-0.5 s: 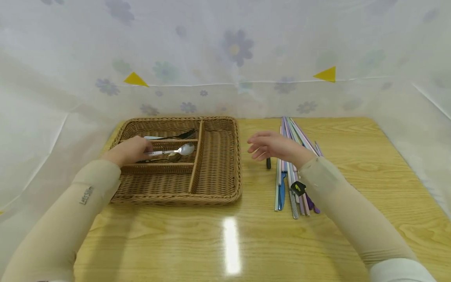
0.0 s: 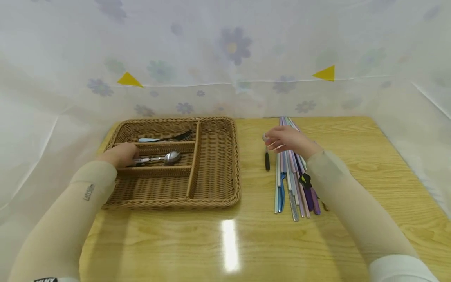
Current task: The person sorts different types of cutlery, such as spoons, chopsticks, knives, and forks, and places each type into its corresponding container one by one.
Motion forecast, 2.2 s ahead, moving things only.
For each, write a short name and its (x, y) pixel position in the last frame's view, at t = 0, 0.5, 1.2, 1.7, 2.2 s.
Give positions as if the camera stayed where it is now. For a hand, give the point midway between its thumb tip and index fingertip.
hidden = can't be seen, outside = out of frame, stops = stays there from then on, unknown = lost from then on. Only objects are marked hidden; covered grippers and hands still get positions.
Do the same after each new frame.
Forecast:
small spoon with black handle: (267, 154) (265, 152) (268, 144) (277, 142) (280, 138)
left hand: (138, 163) (134, 157) (137, 156) (146, 155) (152, 153)
right hand: (267, 135) (268, 151) (267, 146) (274, 136) (283, 124)

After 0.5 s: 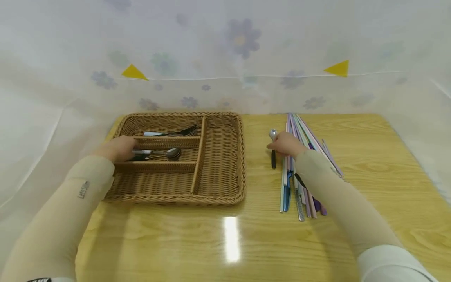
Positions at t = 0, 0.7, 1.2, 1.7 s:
small spoon with black handle: (273, 150) (276, 142) (287, 140) (291, 135)
left hand: (139, 151) (141, 151) (151, 149) (156, 148)
right hand: (274, 149) (274, 143) (282, 133) (291, 121)

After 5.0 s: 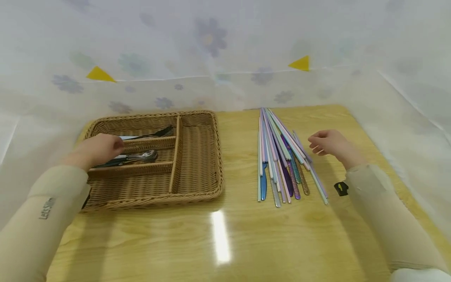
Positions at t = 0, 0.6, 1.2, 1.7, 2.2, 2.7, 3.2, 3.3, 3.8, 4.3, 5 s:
pair of purple chopsticks: (305, 157) (314, 157) (318, 152) (315, 159) (319, 159) (322, 158) (326, 157) (321, 153) (303, 158) (258, 173) (239, 175)
left hand: (126, 148) (126, 152) (128, 153) (130, 153) (136, 153) (141, 153) (154, 147) (159, 145) (177, 139) (212, 129) (225, 130)
right hand: (309, 139) (310, 153) (322, 168) (315, 164) (317, 165) unknown

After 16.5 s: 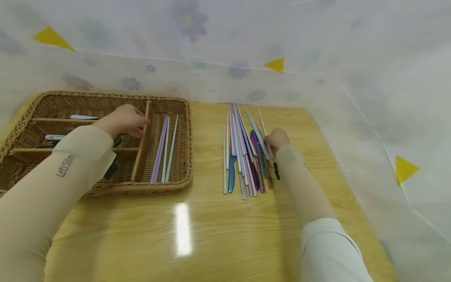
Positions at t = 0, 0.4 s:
pair of pale pink chopsticks: (264, 129) (259, 119)
left hand: (150, 121) (159, 118)
right hand: (269, 142) (266, 131)

